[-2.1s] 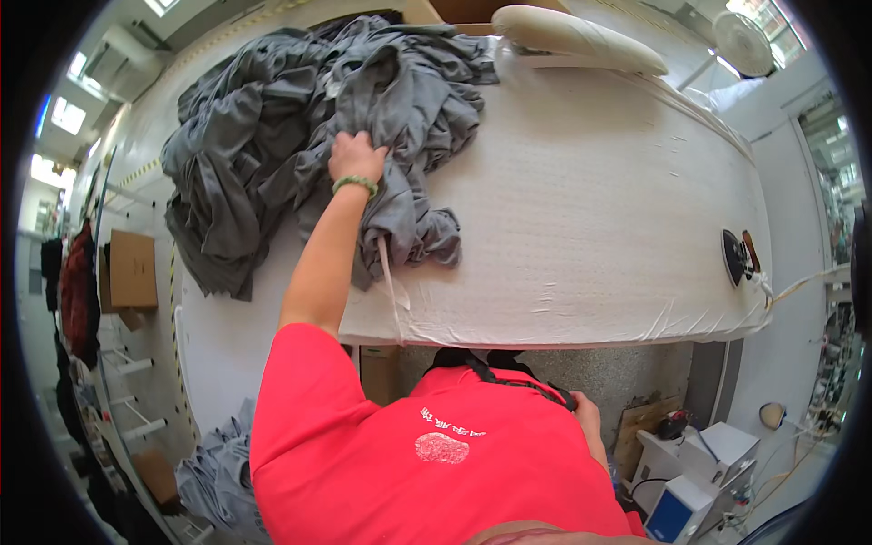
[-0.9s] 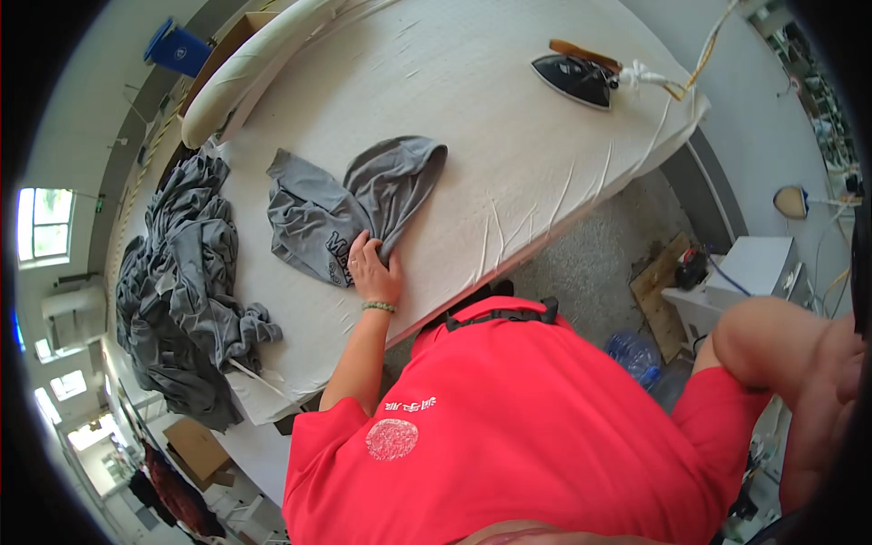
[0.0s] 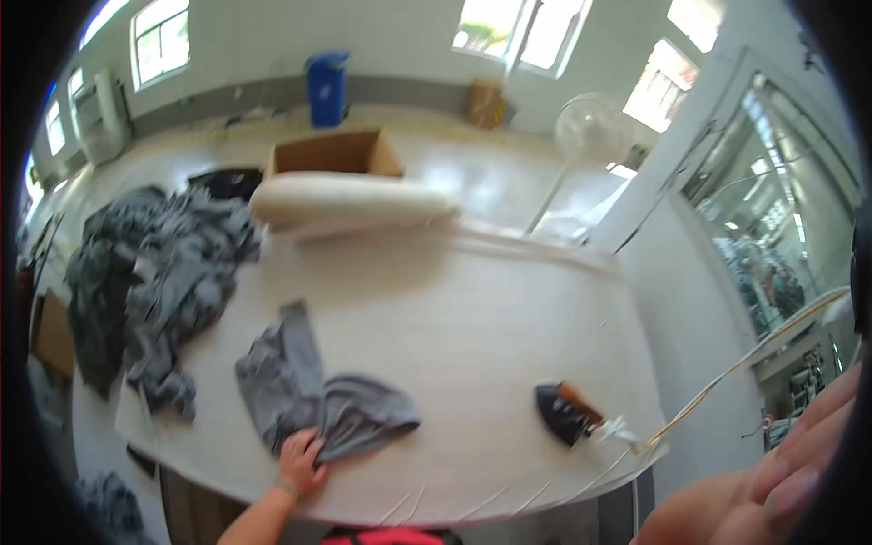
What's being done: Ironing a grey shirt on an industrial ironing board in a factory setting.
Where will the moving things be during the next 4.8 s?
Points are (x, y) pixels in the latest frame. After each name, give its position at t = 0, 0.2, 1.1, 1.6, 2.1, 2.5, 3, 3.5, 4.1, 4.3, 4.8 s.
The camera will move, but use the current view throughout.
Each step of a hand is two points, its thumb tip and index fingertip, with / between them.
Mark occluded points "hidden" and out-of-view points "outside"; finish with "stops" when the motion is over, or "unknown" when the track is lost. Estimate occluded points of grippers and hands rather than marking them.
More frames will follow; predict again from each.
blue-framed eyeglasses: hidden hidden hidden hidden outside (436, 540) (436, 542) (429, 526) outside outside hidden
left hand: (333, 460)/(328, 442) (287, 394)/(279, 381) (351, 453)/(346, 441) (258, 516)/(234, 482) outside (355, 526)/(373, 534) (357, 538)/(373, 540) (351, 521)/(370, 519) outside outside (340, 460)/(338, 449)

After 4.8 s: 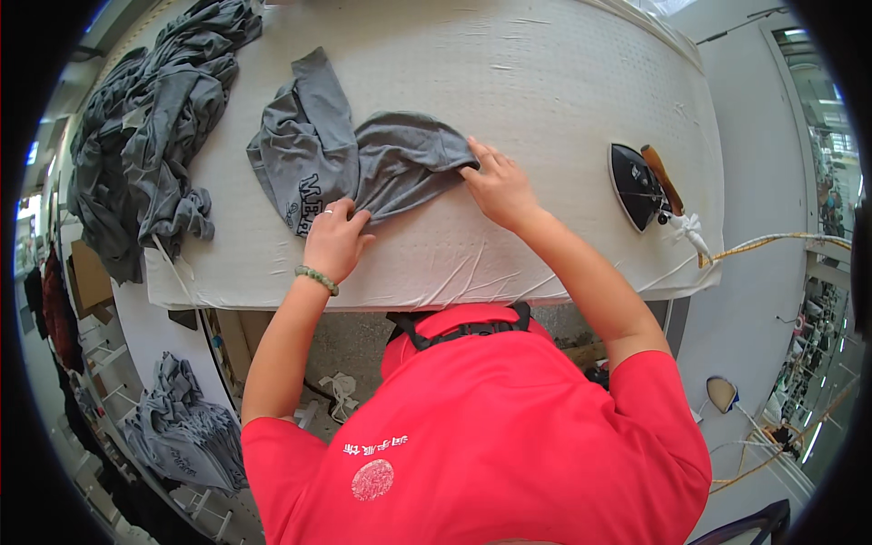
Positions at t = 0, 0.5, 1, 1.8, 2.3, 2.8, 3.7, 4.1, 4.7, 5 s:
grey hooded shirt: (347, 157) (442, 157) (522, 150) (467, 252) (286, 130) (313, 176) (418, 205) (409, 205) (419, 204) (424, 204)
left hand: (365, 229)/(363, 214) (416, 236)/(403, 234) (396, 179)/(386, 169) (313, 261)/(302, 253) (176, 196)/(163, 184) (270, 191)/(259, 174) (453, 257)/(452, 250) (485, 185)/(481, 161) (509, 218)/(520, 189) (493, 237)/(502, 212)
right hand: (476, 175)/(470, 164) (692, 60)/(672, 23) (805, 221)/(815, 196) (770, 200)/(776, 192) (541, 63)/(559, 57) (553, 76)/(546, 64) (558, 177)/(556, 164) (509, 158)/(527, 144) (547, 177)/(557, 167) (546, 211)/(546, 191)

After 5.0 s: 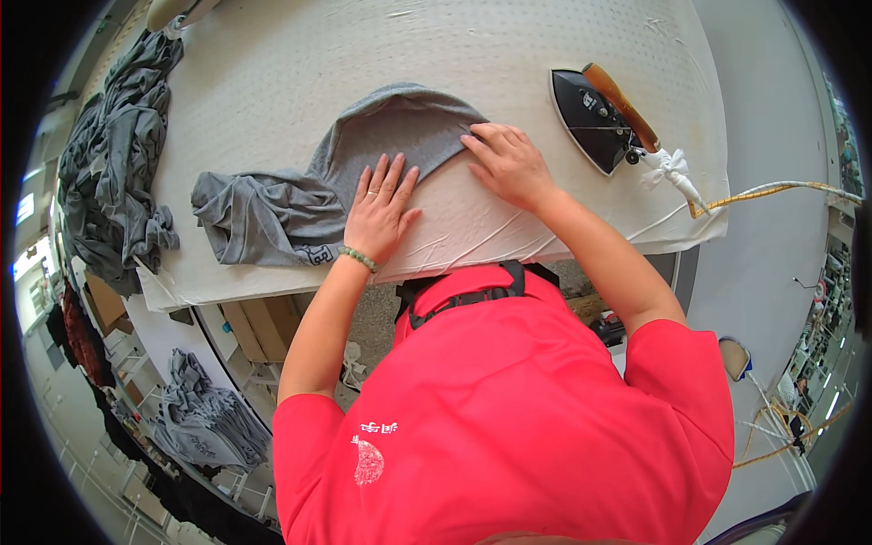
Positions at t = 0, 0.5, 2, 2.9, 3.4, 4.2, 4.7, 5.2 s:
black steam iron with wooden handle: (599, 116) (599, 116) (585, 137) (404, 205) (479, 160) (440, 160) (510, 166) (618, 146)
left hand: (416, 200)/(420, 171) (409, 171)/(399, 169) (481, 181)/(470, 145) (356, 245)/(350, 228) (326, 156)/(318, 157) (315, 151)/(312, 157) (316, 154)/(310, 153) (433, 154)/(429, 140)
right hand: (472, 162)/(464, 139) (452, 158)/(445, 146) (606, 133)/(618, 104) (413, 221)/(421, 201) (477, 149)/(509, 135) (451, 163)/(467, 149) (521, 166)/(536, 153) (628, 130)/(636, 120)

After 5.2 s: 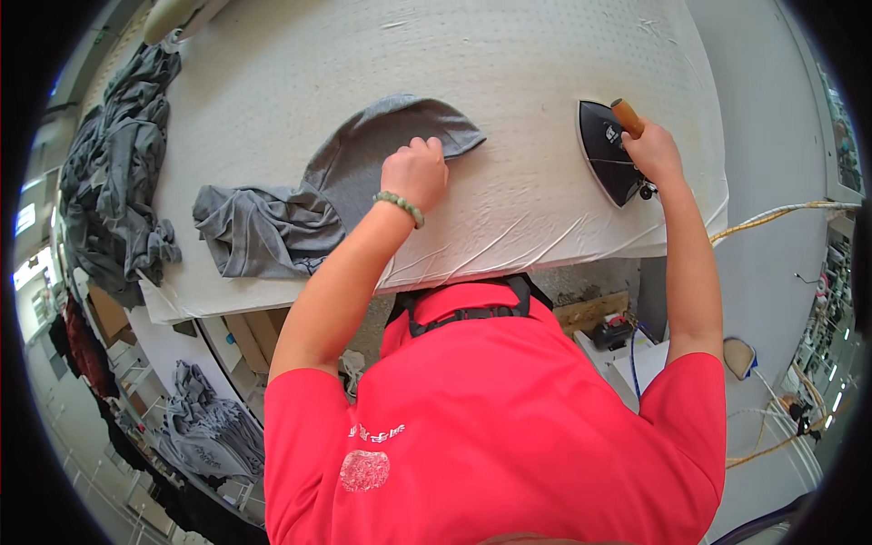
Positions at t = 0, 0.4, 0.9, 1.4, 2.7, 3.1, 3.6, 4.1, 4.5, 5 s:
grey hooded shirt: (331, 191) (206, 82) (347, 209) (377, 190) (290, 155) (309, 165) (308, 162) (306, 164) (289, 159) (293, 148)
right hand: (624, 134)/(632, 123) (547, 120)/(555, 75) (551, 160)/(545, 143) (555, 152)/(541, 131) (455, 197)/(458, 187) (499, 182)/(492, 183) (483, 210)/(480, 203) (484, 210)/(482, 191) (411, 233)/(409, 196) (415, 222)/(425, 187)

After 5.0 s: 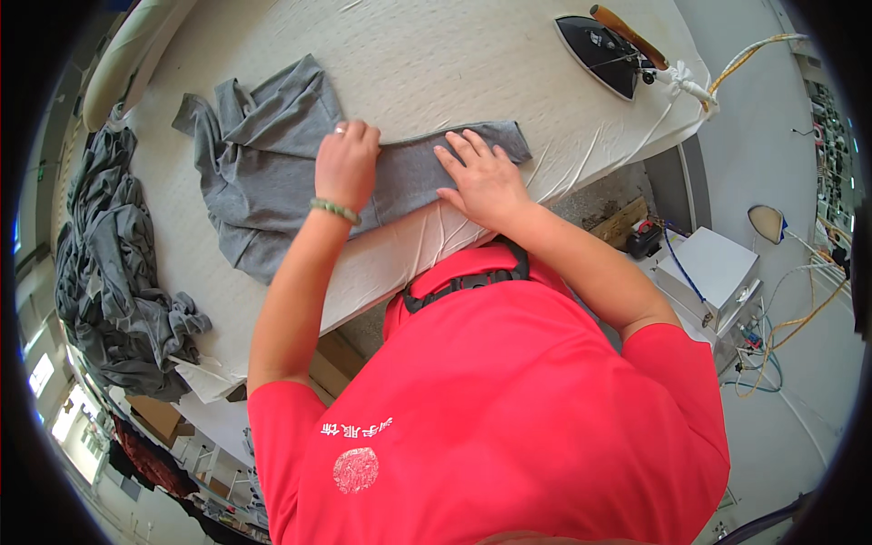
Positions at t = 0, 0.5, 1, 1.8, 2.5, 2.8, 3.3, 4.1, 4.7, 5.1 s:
grey hooded shirt: (286, 163) (297, 172) (300, 172) (296, 183) (296, 183) (296, 183) (296, 183) (296, 183) (296, 183) (299, 159)
black steam iron with wooden handle: (608, 52) (608, 52) (608, 52) (608, 52) (562, 120) (543, 131) (472, 129) (388, 155) (466, 160) (594, 50)
left hand: (380, 158)/(376, 148) (446, 169)/(447, 138) (498, 161)/(495, 129) (505, 156)/(501, 122) (511, 159)/(502, 120) (512, 165)/(499, 123) (406, 171)/(382, 153) (333, 185)/(331, 180) (317, 264)/(319, 254) (242, 191)/(241, 185)
right hand: (447, 185)/(445, 146) (510, 146)/(511, 129) (509, 145)/(499, 129) (536, 142)/(532, 133) (574, 117)/(567, 96) (553, 133)/(552, 114) (476, 126)/(484, 108) (417, 146)/(403, 131) (490, 158)/(481, 135) (595, 37)/(604, 27)

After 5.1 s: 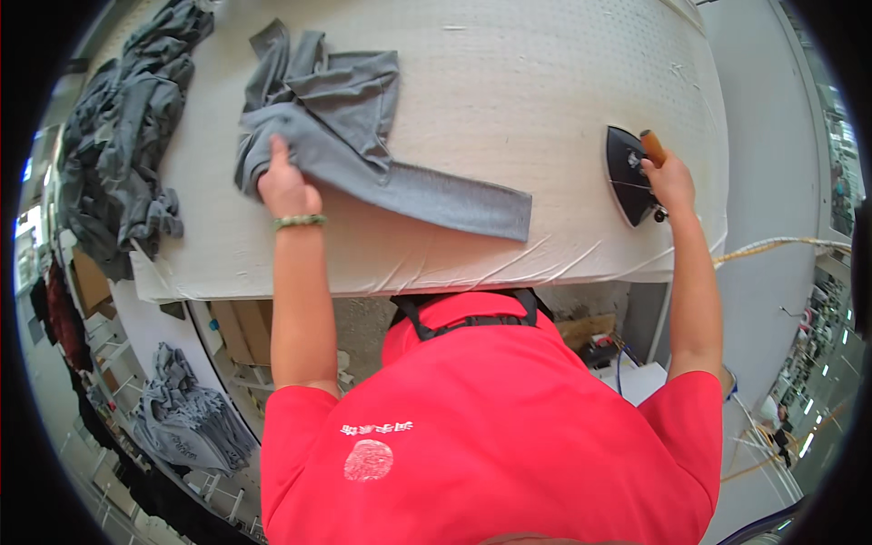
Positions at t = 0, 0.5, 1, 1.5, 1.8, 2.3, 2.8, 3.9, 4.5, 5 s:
grey hooded shirt: (341, 136) (476, 237) (438, 249) (284, 208) (357, 180) (355, 189) (332, 209) (366, 176) stops
left hand: (279, 134)/(280, 129) (322, 256)/(323, 230) (265, 270)/(268, 251) (171, 154)/(171, 153) (361, 135)/(354, 112) (336, 161)/(329, 162) (232, 173)/(227, 179) (444, 229)/(452, 208) (520, 246)/(531, 227) (531, 247)/(540, 221)
right hand: (642, 161)/(654, 156) (597, 132)/(577, 132) (525, 139)/(532, 119) (534, 241)/(543, 229) (535, 221)/(546, 217) (521, 184)/(527, 170) (490, 261)/(493, 214) (495, 224)/(505, 207) (511, 179)/(509, 163) (552, 186)/(552, 175)

